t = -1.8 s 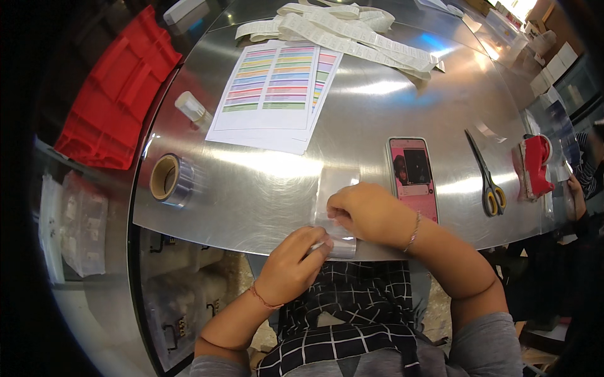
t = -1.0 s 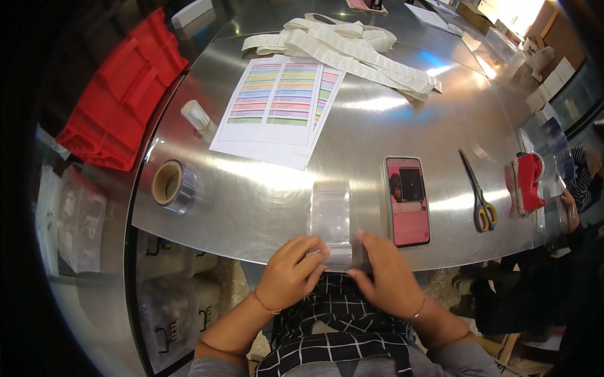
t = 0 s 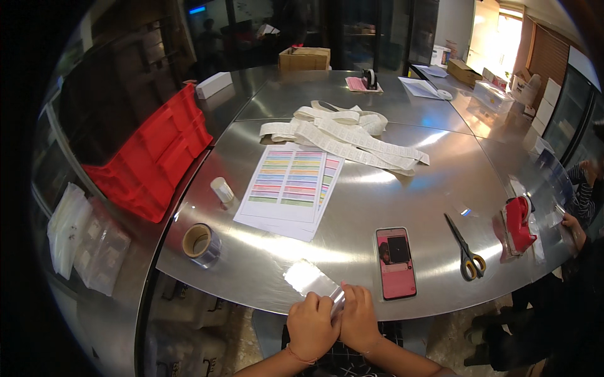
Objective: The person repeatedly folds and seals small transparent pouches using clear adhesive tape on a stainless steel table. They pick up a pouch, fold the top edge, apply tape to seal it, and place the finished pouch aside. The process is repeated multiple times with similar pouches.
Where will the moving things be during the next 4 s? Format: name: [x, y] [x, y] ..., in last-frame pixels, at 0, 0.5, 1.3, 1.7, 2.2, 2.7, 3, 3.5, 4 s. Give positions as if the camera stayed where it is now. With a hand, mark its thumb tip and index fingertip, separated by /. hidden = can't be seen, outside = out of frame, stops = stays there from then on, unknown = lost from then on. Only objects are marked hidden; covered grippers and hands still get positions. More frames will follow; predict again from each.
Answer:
long clear plastic pouch strip: [315, 284] [317, 284] [321, 282] [324, 281] [325, 286] [326, 281] [326, 280] [325, 273] [323, 279]
left hand: [340, 314]/[329, 308] [343, 312]/[334, 302] [344, 311]/[340, 303] [343, 310]/[342, 302] [333, 322]/[331, 306] [329, 318]/[327, 298] [326, 310]/[323, 290] [327, 301]/[328, 279] [318, 289]/[320, 270]
right hand: [340, 311]/[343, 283] [338, 311]/[351, 282] [345, 311]/[353, 284] [341, 315]/[349, 283] [347, 322]/[337, 306] [345, 315]/[334, 294] [345, 310]/[333, 288] [339, 300]/[330, 279] [338, 288]/[329, 270]

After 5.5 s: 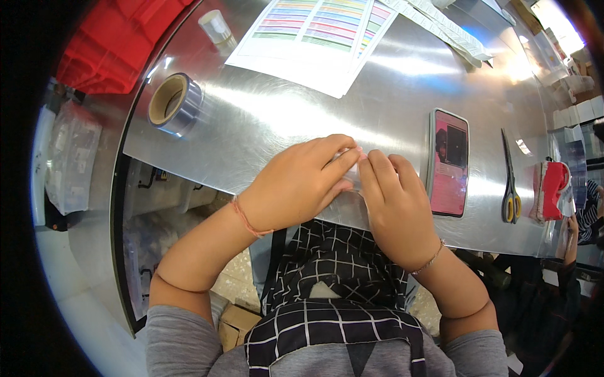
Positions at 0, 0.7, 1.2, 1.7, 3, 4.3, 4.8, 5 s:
long clear plastic pouch strip: [353, 173] [357, 193] [364, 193] [364, 185] [356, 189] [341, 202] [315, 203] [312, 200]
small piece of clear tape: hidden hidden [387, 164] [384, 140] [365, 178] hidden hidden hidden
left hand: [349, 189]/[359, 156] [339, 211]/[353, 180] [341, 207]/[355, 183] [343, 203]/[358, 175] [352, 202]/[357, 175] [333, 243]/[321, 207] [324, 253]/[329, 241] [322, 258]/[324, 250]
right hand: [370, 191]/[365, 158] [364, 208]/[360, 181] [391, 187]/[394, 154] [377, 129]/[382, 126] [363, 214]/[365, 202] [358, 176]/[353, 163] [339, 180]/[335, 159] [339, 178]/[332, 155]

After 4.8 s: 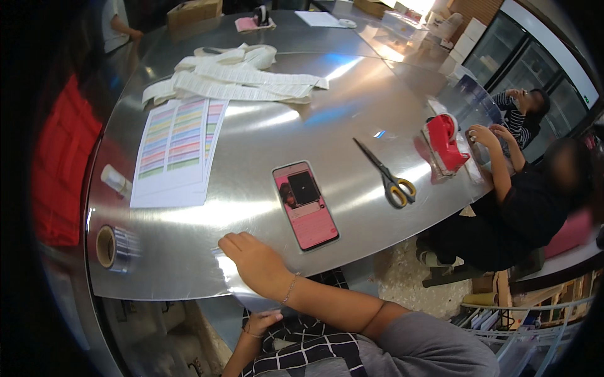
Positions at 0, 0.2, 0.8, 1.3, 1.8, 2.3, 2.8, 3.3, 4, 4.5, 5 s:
long clear plastic pouch strip: [241, 283] [239, 282] [268, 284] [254, 225] [254, 220] [256, 209] [258, 216] [259, 217] [250, 227] [245, 227] [251, 229]
small piece of clear tape: hidden hidden hidden [228, 142] hidden hidden hidden hidden hidden hidden [353, 110]
left hand: [279, 317]/[280, 305] [282, 321]/[283, 315] [286, 317]/[297, 303] [254, 259]/[274, 244] [258, 259]/[277, 246] [259, 238]/[283, 229] [222, 218]/[286, 217] [219, 220]/[288, 217] [222, 217]/[260, 210] [241, 224]/[254, 225] [237, 224]/[266, 213]
right hand: [236, 259]/[224, 247] [236, 258]/[221, 245] [242, 217]/[237, 213] [234, 138]/[236, 138] [326, 71]/[326, 73] [309, 208]/[297, 193] [262, 214]/[240, 223] [263, 220]/[245, 235] [266, 264]/[264, 258] [261, 262]/[245, 259] [281, 257]/[288, 229]

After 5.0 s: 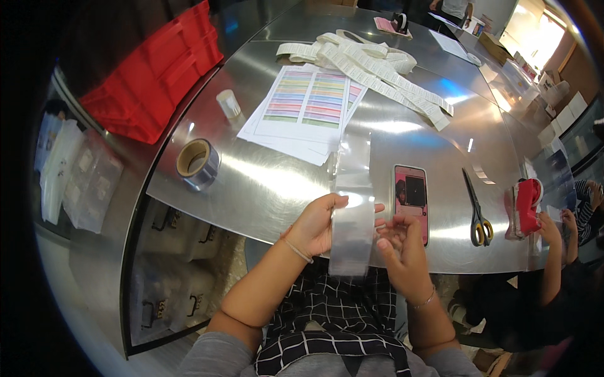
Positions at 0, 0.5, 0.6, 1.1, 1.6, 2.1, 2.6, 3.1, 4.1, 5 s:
long clear plastic pouch strip: [353, 207] [361, 236] [356, 249] [315, 173] [326, 188] [327, 188] [327, 185] [330, 190] [325, 191] [326, 187]
left hand: [346, 197]/[370, 200] [344, 206]/[373, 191] [331, 190]/[363, 171] [294, 107]/[299, 90] [334, 271]/[327, 251] [329, 269]/[334, 265] [333, 263]/[334, 254] [332, 269]/[328, 259] [318, 276]/[310, 235] [329, 263]/[331, 241]
right hand: [373, 242]/[389, 220] [366, 267]/[361, 265] [363, 278]/[361, 278] [331, 217]/[338, 215] [338, 225]/[354, 207] [344, 248]/[334, 222] [351, 237]/[342, 222] [359, 261]/[346, 238] [355, 256]/[359, 227] [344, 265]/[341, 251]

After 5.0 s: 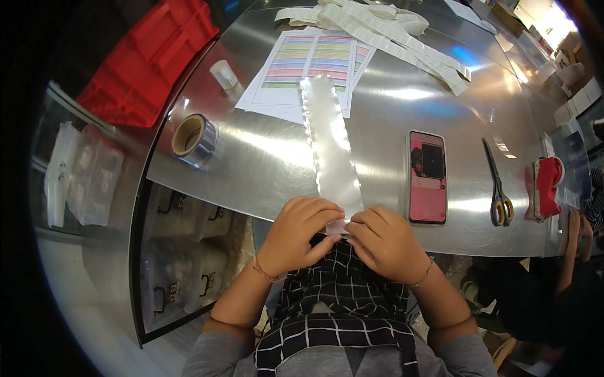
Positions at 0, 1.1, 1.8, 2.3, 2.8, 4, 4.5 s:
left hand: [338, 241]/[340, 216] [342, 249]/[339, 234] [336, 251]/[336, 237] [329, 249]/[335, 241] [329, 247]/[337, 239] [333, 232]/[338, 224] [334, 221]/[336, 209]
right hand: [354, 243]/[350, 228] [354, 233]/[351, 223] [357, 241]/[352, 223] [356, 236]/[353, 222] [359, 234]/[353, 221] [356, 243]/[351, 222] [359, 223]/[350, 210]

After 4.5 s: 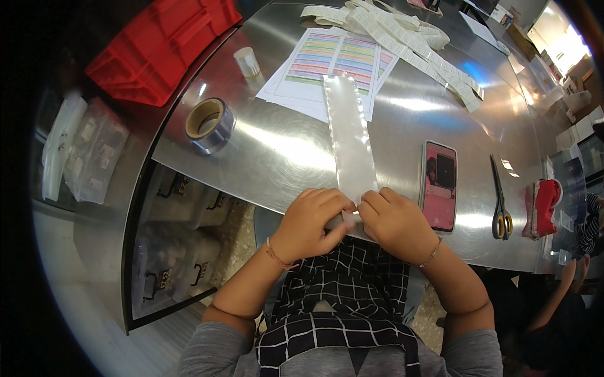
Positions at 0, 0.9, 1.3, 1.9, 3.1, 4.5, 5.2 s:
long clear plastic pouch strip: [351, 148] [351, 141] [354, 160] [351, 194] [350, 179] [364, 202] [321, 145]
left hand: [348, 220]/[351, 209] [349, 197]/[344, 192] [341, 225]/[356, 215] [328, 252]/[358, 250] [347, 235]/[367, 238] [383, 260]/[402, 246] [244, 156]/[238, 135]
right hand: [370, 224]/[364, 211] [378, 203]/[386, 183] [384, 216]/[383, 195] [369, 263]/[363, 247] [362, 278]/[357, 267] [395, 271]/[389, 267] [404, 232]/[404, 218]

